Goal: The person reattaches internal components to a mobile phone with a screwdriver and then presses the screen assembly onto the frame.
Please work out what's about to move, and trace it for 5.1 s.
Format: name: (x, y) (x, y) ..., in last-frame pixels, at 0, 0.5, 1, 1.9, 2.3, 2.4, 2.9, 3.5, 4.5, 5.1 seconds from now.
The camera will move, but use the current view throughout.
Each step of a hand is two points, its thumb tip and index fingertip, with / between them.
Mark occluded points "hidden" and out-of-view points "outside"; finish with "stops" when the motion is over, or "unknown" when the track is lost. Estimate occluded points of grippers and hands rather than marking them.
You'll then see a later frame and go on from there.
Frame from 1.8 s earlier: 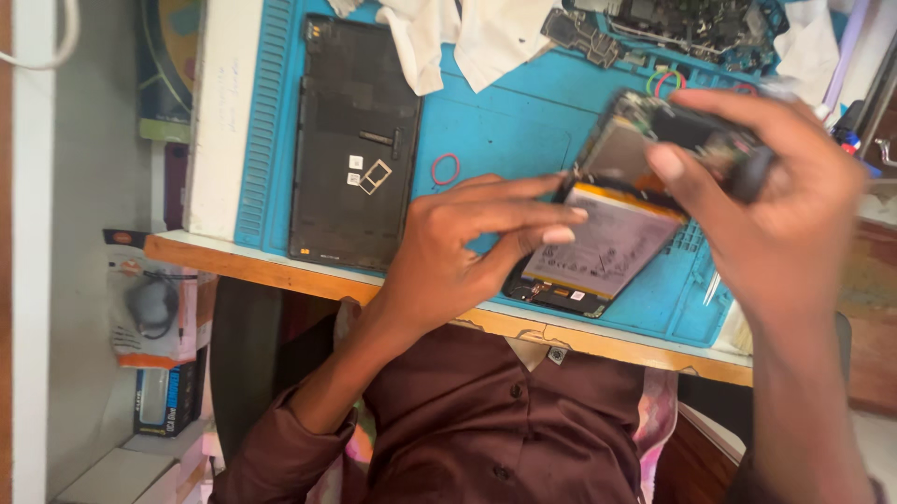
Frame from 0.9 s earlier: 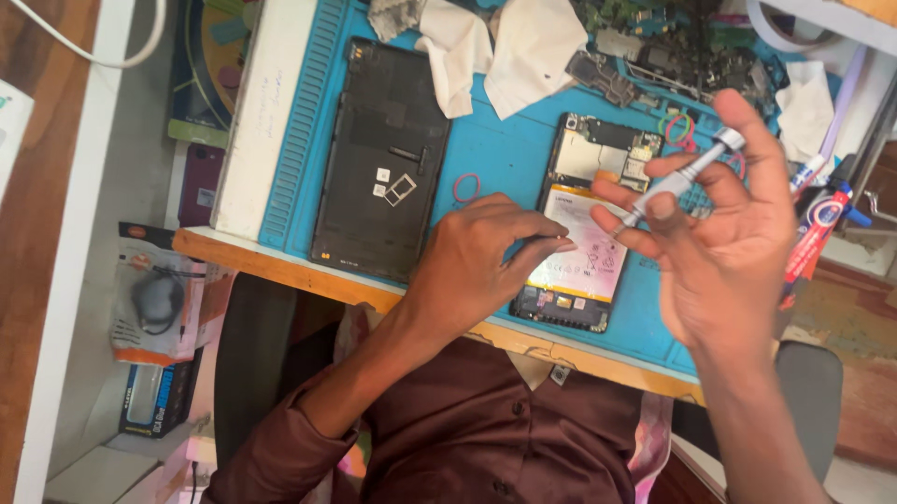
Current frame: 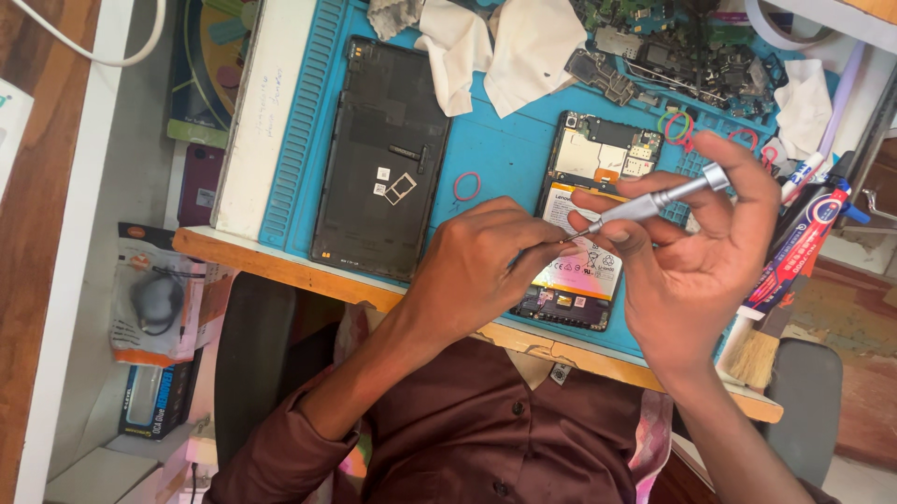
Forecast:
silver precision screwdriver: (648, 204) (656, 219) (643, 223) (674, 201) (731, 138) (732, 103) (718, 96) (727, 98) (678, 123) (690, 122)
left hand: (562, 251)/(566, 238) (561, 250)/(565, 239) (559, 249)/(561, 239) (564, 252)/(562, 216) (564, 252)/(563, 226) (564, 257)/(566, 228) (563, 256)/(568, 232) stops
right hand: (614, 211)/(704, 144) (625, 223)/(722, 170) (629, 232)/(707, 177) (643, 206)/(751, 147) (742, 108)/(776, 68) (746, 76)/(781, 43) (723, 66)/(762, 30) (726, 78)/(796, 27) (708, 116)/(693, 83) (720, 129)/(724, 85)

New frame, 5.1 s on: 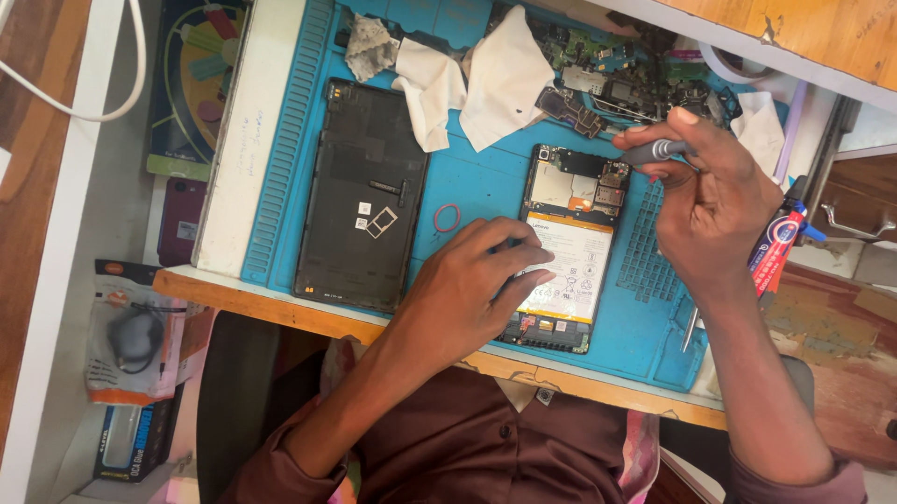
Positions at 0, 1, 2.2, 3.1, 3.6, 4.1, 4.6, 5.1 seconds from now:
opened smartphone with exposed battery: (566, 251) (564, 249) (572, 265) (606, 288) (609, 283) (647, 295) (661, 292) (666, 327)
silver precision screwdriver: (653, 151) (659, 137) (703, 161) (760, 279) (688, 334) (684, 380) (659, 397) (773, 414)
left hand: (540, 282)/(547, 262) (539, 281)/(544, 261) (572, 225)/(558, 145) (627, 240)/(637, 205) (622, 247)/(636, 233) (633, 287)/(651, 267) (643, 304)/(666, 283) (637, 328)/(666, 296)
right hand: (681, 156)/(680, 120) (638, 156)/(679, 98) (648, 158)/(700, 100) (721, 268)/(864, 253) (677, 322)/(758, 338) (662, 364)/(687, 378) (674, 374)/(701, 346) (673, 327)/(692, 291)

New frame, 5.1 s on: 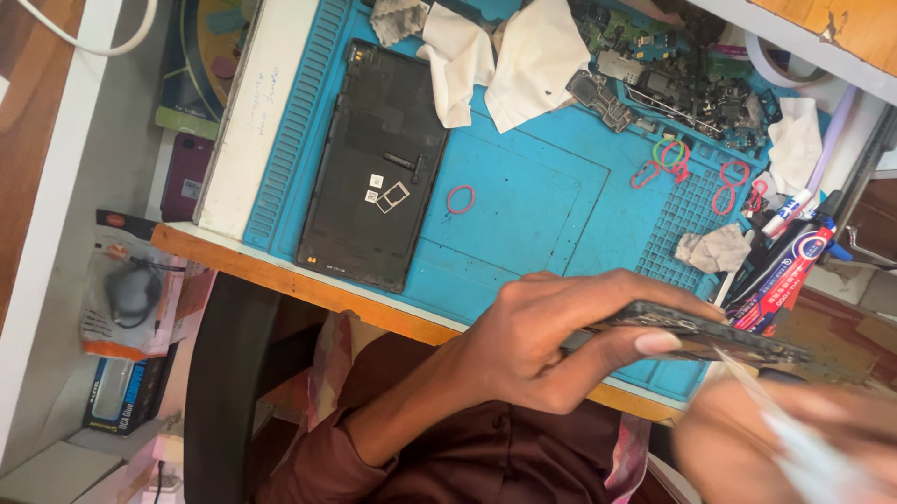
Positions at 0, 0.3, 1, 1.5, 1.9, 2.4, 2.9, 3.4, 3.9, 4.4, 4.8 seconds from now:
opened smartphone with exposed battery: (694, 336) (662, 298) (625, 374) (623, 319) (652, 326) (657, 324) (595, 359) (575, 364) (575, 384) (561, 362) (438, 287)
silver precision screwdriver: (799, 441) (757, 373) (672, 234) stops
left hand: (663, 334)/(697, 304) (587, 272)/(620, 217) (659, 353)/(653, 244) (602, 405)/(586, 282) (616, 390)/(608, 331) (626, 373)/(635, 310) (572, 332)/(523, 206) (592, 354)/(570, 249) (603, 372)/(591, 265) (600, 366)/(579, 267) (389, 176)/(439, 183)
right hand: (691, 338)/(717, 303) (697, 273)/(708, 233) (676, 456)/(567, 297) (623, 441)/(625, 236) (603, 426)/(687, 225) (612, 430)/(695, 231) (686, 424)/(568, 304) (671, 383)/(627, 373) (652, 410)/(618, 389) (634, 388)/(602, 377) (598, 279)/(563, 262)

